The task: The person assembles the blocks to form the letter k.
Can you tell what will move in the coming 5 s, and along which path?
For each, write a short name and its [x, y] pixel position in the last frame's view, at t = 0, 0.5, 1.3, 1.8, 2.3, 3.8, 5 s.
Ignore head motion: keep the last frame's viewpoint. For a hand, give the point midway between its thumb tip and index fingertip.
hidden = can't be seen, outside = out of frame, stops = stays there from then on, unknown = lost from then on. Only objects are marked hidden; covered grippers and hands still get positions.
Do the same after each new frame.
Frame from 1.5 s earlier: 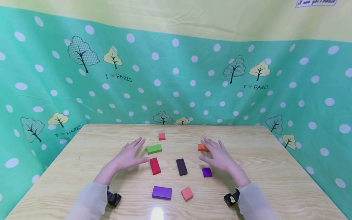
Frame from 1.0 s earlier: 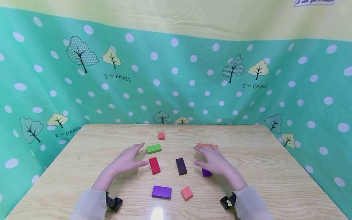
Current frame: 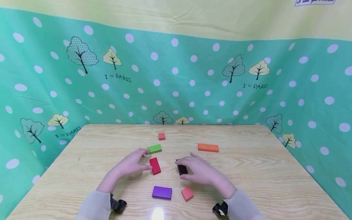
left hand: [149, 160] [152, 163] [152, 166] stops
right hand: [176, 172] [168, 180] [161, 192] [159, 196] [159, 197] [159, 198] [157, 200]

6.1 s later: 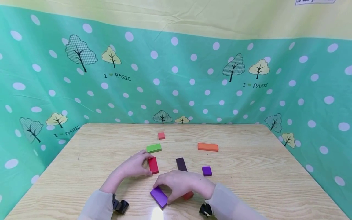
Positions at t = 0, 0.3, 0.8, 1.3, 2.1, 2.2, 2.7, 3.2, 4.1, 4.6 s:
purple rectangular block: [159, 197] [158, 197] [157, 195] [156, 194] [156, 192] [156, 192] [155, 188] [155, 186] [153, 184] [153, 183]
right hand: [158, 198] [156, 198] [156, 196] [155, 195] [154, 193] [154, 192] [153, 190] [153, 188] [151, 183] [150, 184]

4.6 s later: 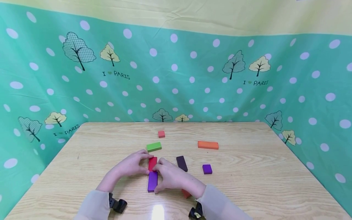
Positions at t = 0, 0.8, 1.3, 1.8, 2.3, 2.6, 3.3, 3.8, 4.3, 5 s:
long orange block: [208, 145] [208, 145] [208, 145] [208, 145] [208, 145] [208, 145] [208, 145] [208, 145] [208, 145] [200, 143]
right hand: [151, 183] [150, 183] [150, 182] [154, 177] [158, 165] [157, 159] [170, 149] [186, 145] [199, 143] [207, 147]

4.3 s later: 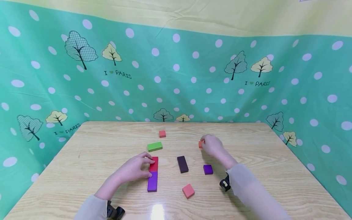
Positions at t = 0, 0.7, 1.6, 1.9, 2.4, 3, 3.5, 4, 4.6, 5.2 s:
purple rectangular block: [153, 182] [153, 182] [153, 182] [153, 182] [153, 182] [153, 182] [153, 182] [154, 182] [157, 181] [161, 182]
red rectangular block: [154, 164] [154, 164] [154, 164] [154, 164] [154, 164] [154, 164] [155, 164] [156, 165] [159, 165] [162, 165]
long orange block: [201, 144] [204, 144] [203, 145] [203, 145] [202, 145] [199, 146] [197, 146] [195, 144] [191, 143] [190, 142]
left hand: [151, 171] [150, 170] [150, 171] [150, 171] [150, 171] [150, 171] [151, 171] [152, 171] [155, 170] [158, 171]
right hand: [200, 143] [208, 147] [207, 147] [206, 146] [205, 146] [203, 146] [200, 146] [198, 147] [192, 146] [188, 146]

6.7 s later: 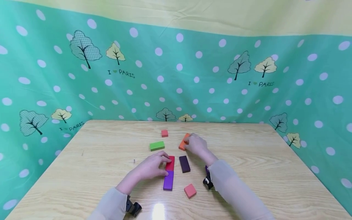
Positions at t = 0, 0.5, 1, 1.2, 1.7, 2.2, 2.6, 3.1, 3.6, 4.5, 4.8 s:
long orange block: [184, 142] [182, 142] [180, 143] [178, 143] [176, 144] [175, 144] [174, 145] [172, 146] stops
right hand: [182, 144] [180, 144] [177, 144] [176, 145] [174, 146] [173, 146] [171, 147] [170, 148] stops

